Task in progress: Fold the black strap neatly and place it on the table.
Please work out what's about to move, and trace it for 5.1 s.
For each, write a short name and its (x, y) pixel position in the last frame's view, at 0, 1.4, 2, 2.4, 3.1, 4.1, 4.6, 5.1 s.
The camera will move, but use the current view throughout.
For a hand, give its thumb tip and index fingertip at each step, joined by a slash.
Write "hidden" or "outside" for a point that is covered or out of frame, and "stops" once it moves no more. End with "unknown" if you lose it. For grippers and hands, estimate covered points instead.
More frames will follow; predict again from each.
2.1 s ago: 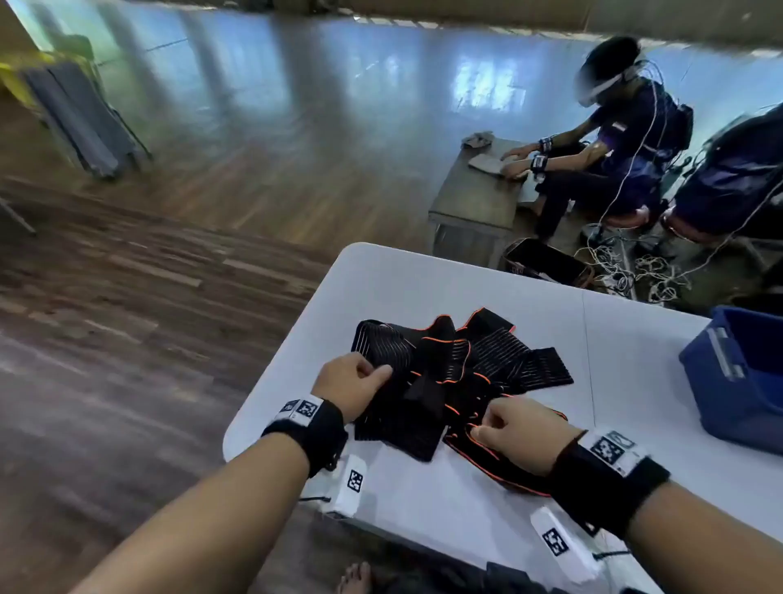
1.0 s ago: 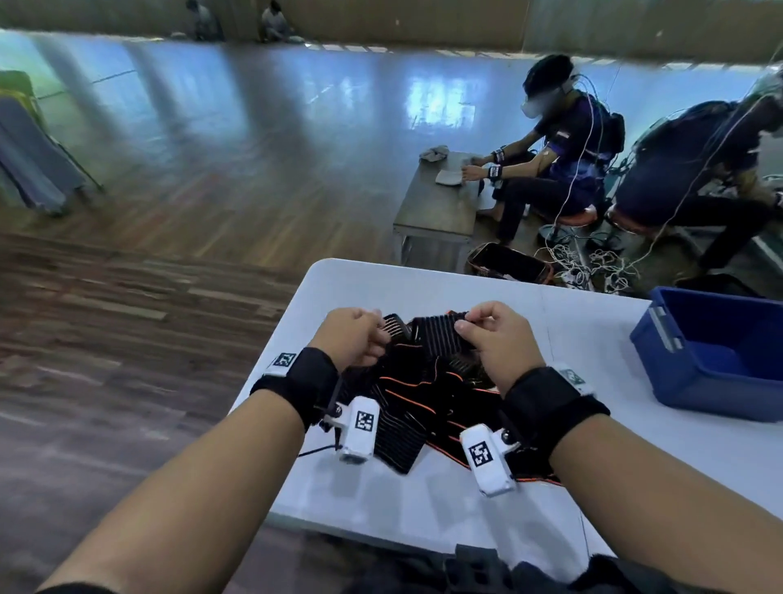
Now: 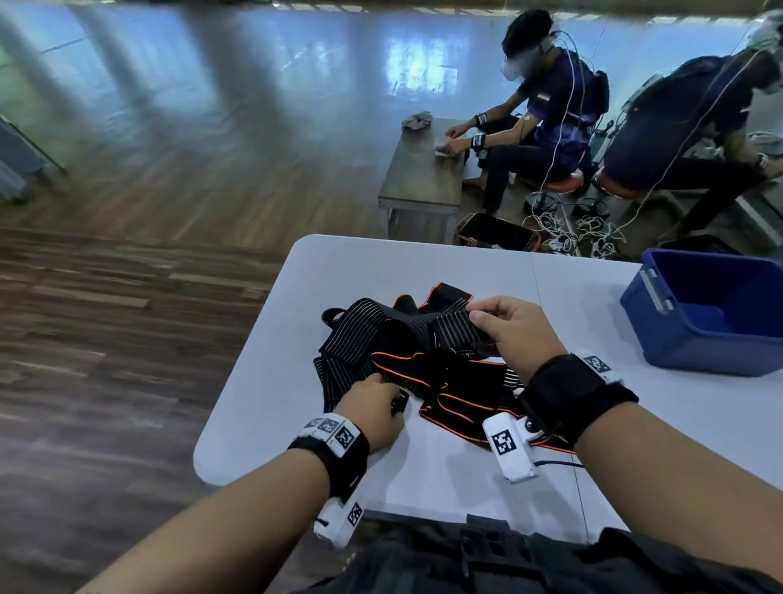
black strap with white stripes: (373, 325) (602, 153) (749, 243) (746, 261) (669, 263) (607, 372) (622, 383) (640, 390)
black strap with orange edges: (514, 416) (514, 416) (514, 416) (514, 416) (514, 416) (514, 416) (567, 430) (572, 432)
left hand: (401, 413)/(392, 409) (547, 76)/(587, 45) (711, 143)/(726, 68) (733, 168)/(750, 120) (646, 188)/(646, 152) (577, 264)/(568, 244) (579, 425)/(575, 415) (650, 482)/(632, 459)
right hand: (474, 316)/(465, 313) (655, 78)/(655, 74) outside (771, 180)/outside (659, 351)/(668, 329) (652, 452)/(652, 427) (649, 467)/(647, 443) (655, 474)/(650, 454)

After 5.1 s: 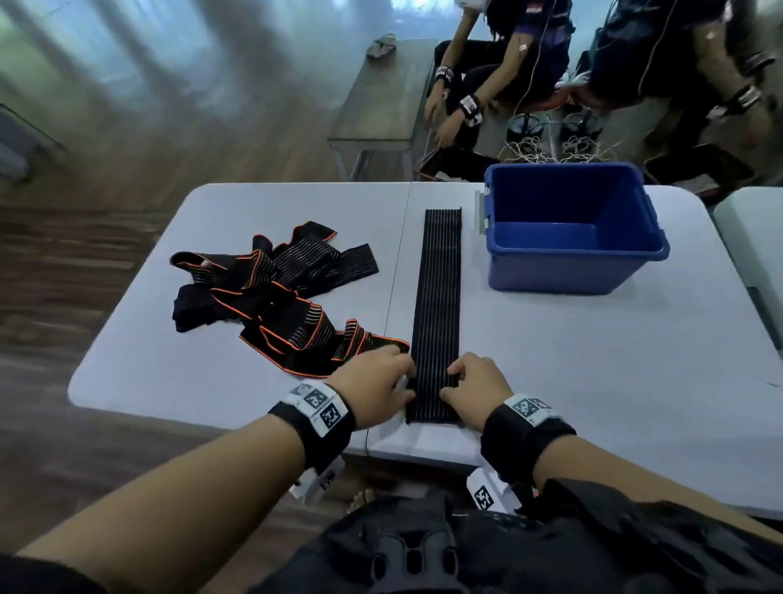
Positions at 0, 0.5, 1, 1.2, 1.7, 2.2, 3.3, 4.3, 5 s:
black strap with white stripes: (437, 312) (438, 318) (436, 337) (435, 339) (437, 337) (438, 336) (439, 335) (444, 346) (446, 341)
left hand: (415, 394)/(412, 375) (411, 426)/(414, 401) (404, 449)/(409, 424) (400, 443)/(408, 431) (410, 415)/(393, 434) (414, 413)/(393, 425) (411, 426)/(419, 392) (402, 414)/(416, 386) (412, 406)/(416, 384)
right hand: (445, 389)/(449, 372) (436, 420)/(448, 390) (450, 481)/(447, 420) (455, 479)/(448, 429) (454, 426)/(461, 451) (452, 418)/(464, 441) (454, 419)/(455, 412) (436, 430)/(456, 396) (461, 405)/(463, 421)

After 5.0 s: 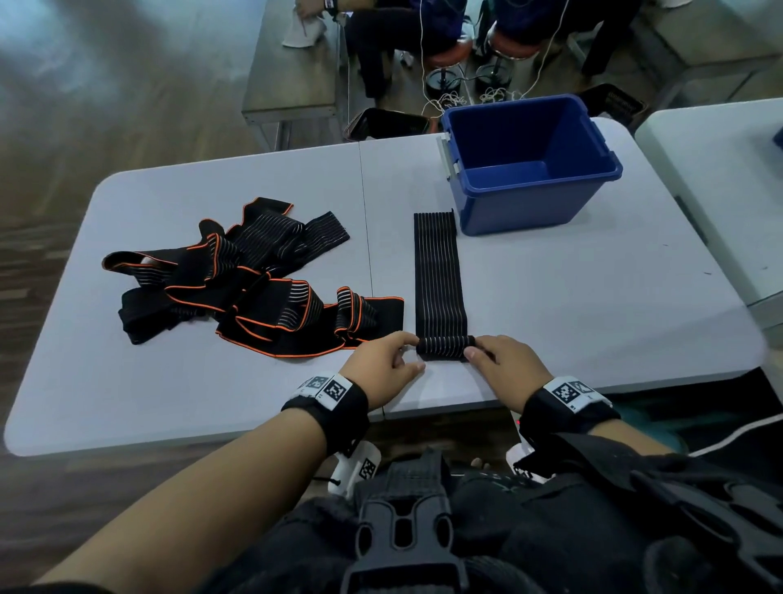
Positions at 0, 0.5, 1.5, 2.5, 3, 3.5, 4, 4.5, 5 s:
black strap with white stripes: (440, 290) (439, 306) (436, 304) (438, 330) stops
left hand: (422, 359)/(419, 338) (418, 350)/(410, 368) (419, 351)/(417, 326) (420, 351)/(415, 331) (416, 366)/(414, 332) (417, 338)/(406, 364) (420, 342)/(400, 352) (428, 371)/(434, 324) (435, 356)/(429, 327)
right hand: (468, 347)/(471, 362) (460, 335)/(484, 372) (456, 348)/(459, 338) (451, 349)/(460, 336) (441, 371)/(448, 347) (456, 341)/(465, 354) (457, 339)/(467, 328) (452, 347)/(458, 346) (449, 330)/(460, 327)

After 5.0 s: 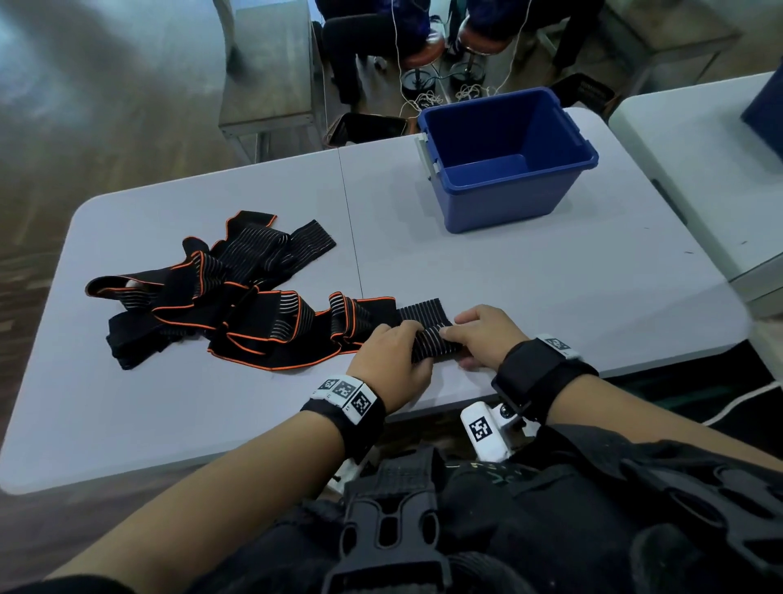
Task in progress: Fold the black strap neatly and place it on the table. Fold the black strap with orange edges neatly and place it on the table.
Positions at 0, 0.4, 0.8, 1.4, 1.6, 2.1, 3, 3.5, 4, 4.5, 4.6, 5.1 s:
black strap with white stripes: (431, 334) (428, 335) (424, 339) (453, 305) (472, 279) (479, 258) stops
black strap with orange edges: (343, 325) (343, 325) (343, 325) (343, 325) (343, 325) (343, 325) (358, 305) (318, 181) (341, 190) (355, 174) (355, 193) (386, 223)
left hand: (430, 356)/(421, 327) (425, 325)/(401, 333) (398, 329)/(396, 333) (435, 308)/(430, 305) (462, 293)/(463, 277) (462, 270)/(452, 258) (348, 281)/(341, 294) (274, 98)/(268, 109) (299, 145)/(274, 139) (337, 176)/(322, 121) (330, 185)/(317, 116) (348, 171)/(333, 115)
right hand: (441, 329)/(452, 325) (442, 334)/(449, 339) (438, 332)/(452, 335) (472, 305)/(481, 303) (492, 291)/(494, 279) (505, 277)/(504, 269) (387, 316)/(392, 308) (325, 190)/(324, 175) (351, 95)/(351, 115) (347, 143)/(345, 140) (347, 151)/(345, 132) (408, 282)/(426, 252)

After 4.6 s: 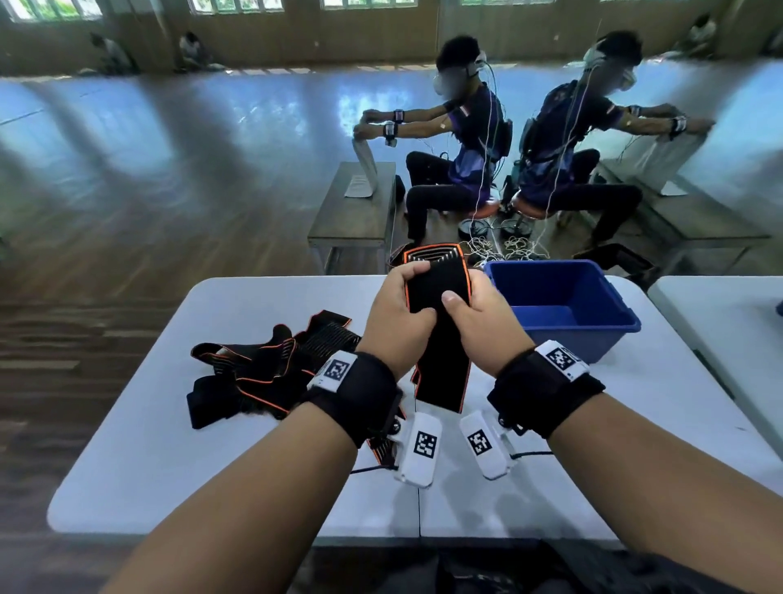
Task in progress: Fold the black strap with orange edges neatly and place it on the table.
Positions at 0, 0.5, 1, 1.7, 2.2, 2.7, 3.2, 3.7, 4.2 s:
black strap with orange edges: (440, 321) (456, 348) (450, 434) (440, 406) (432, 397) stops
black strap with orange edges: (380, 443) (380, 443) (380, 443) (380, 443) (336, 411) (329, 418) stops
left hand: (430, 315)/(430, 268) (438, 304)/(434, 264) (424, 393)/(432, 380) (428, 368)/(427, 359) (362, 442)/(373, 425) (409, 477)/(416, 440) (411, 474)/(417, 450) (413, 469)/(415, 442) (420, 483)/(423, 471)
right hand: (446, 293)/(445, 279) (470, 401)/(490, 379) (479, 479)/(473, 459) (467, 455)/(467, 444) (452, 446)/(452, 437) (464, 440)/(450, 436) (466, 444)/(454, 446) (464, 451)/(455, 451) (452, 468)/(438, 458)

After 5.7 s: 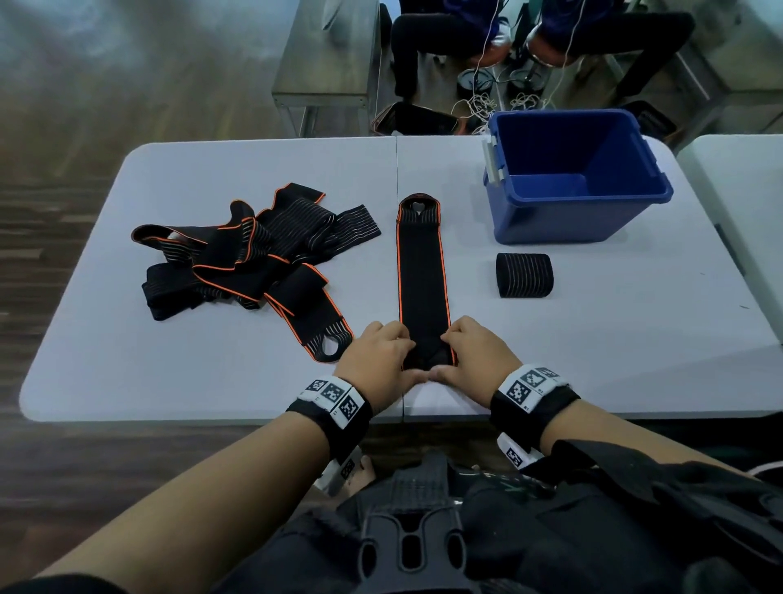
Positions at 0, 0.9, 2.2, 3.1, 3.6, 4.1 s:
left hand: (426, 370)/(411, 348) (406, 334)/(400, 338) (413, 331)/(410, 331) (417, 325)/(408, 312) (402, 337)/(404, 306) (403, 304)/(404, 309)
right hand: (429, 366)/(441, 339) (443, 333)/(459, 358) (446, 332)/(448, 341) (445, 325)/(455, 316) (447, 346)/(447, 313) (451, 305)/(457, 325)

